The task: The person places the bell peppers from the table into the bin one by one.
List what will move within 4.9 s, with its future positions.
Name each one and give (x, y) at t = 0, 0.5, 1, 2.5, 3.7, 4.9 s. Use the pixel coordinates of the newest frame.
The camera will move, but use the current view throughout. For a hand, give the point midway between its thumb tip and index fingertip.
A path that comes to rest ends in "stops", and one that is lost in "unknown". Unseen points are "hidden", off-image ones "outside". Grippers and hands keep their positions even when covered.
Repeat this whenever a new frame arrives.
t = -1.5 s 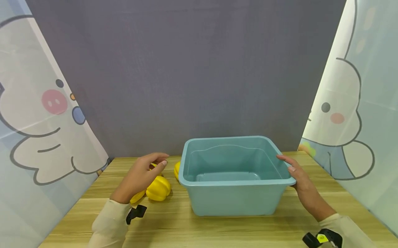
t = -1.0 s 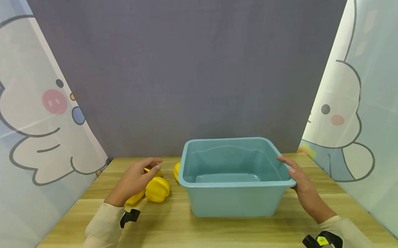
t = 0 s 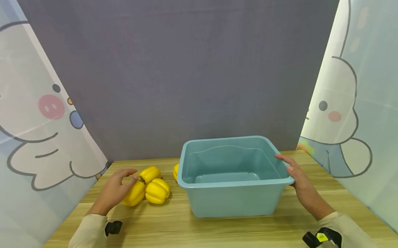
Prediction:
yellow bell pepper: (134, 194) (134, 194) (134, 194) (133, 193) (132, 191) (130, 187)
left hand: (133, 176) (126, 180) (126, 186) (130, 192) (128, 189) (124, 185)

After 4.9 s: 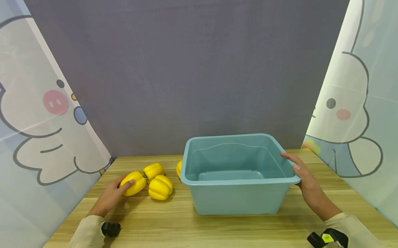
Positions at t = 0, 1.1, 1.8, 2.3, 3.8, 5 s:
yellow bell pepper: (133, 183) (135, 179) (135, 175) (140, 173) (151, 169) (159, 163)
left hand: (127, 181) (128, 177) (129, 174) (134, 170) (148, 166) (155, 159)

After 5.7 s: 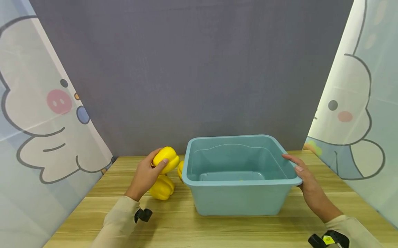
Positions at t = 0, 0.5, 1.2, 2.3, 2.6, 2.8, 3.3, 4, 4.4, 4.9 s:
yellow bell pepper: (166, 160) (169, 156) (172, 152) (188, 147) (191, 148) (193, 147) (198, 146) (209, 136) (221, 133) (226, 136)
left hand: (162, 155) (167, 152) (171, 147) (188, 142) (193, 143) (196, 143) (202, 142) (213, 132) (224, 128) (229, 131)

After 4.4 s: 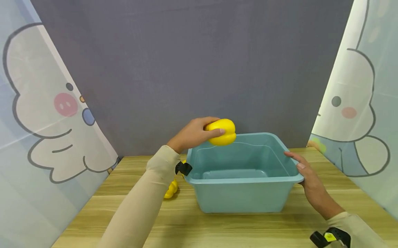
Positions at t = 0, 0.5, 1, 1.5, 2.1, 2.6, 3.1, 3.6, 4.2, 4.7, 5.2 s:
yellow bell pepper: (221, 132) (226, 135) (232, 142) (234, 145) (234, 149) (219, 177) stops
left hand: (224, 127) (230, 130) (237, 139) (239, 144) (238, 146) (235, 142) (233, 137) (230, 134) (220, 133) (213, 133) (203, 137)

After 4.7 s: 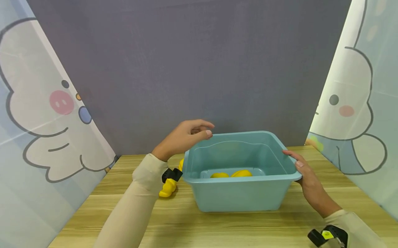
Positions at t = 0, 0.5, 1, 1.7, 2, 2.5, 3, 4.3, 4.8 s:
left hand: (213, 131) (202, 136) (195, 142) (184, 153) (179, 156) (174, 158) (167, 159) (162, 173) (162, 175)

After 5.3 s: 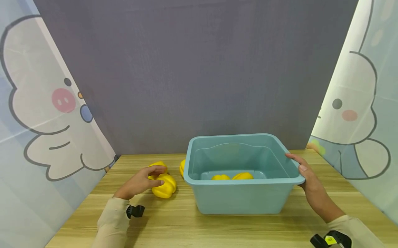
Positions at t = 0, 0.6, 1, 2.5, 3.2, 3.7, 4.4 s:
yellow bell pepper: (164, 187) (164, 188) (165, 188) (174, 186) stops
left hand: (162, 178) (158, 178) (157, 181) (169, 180) (170, 184) stops

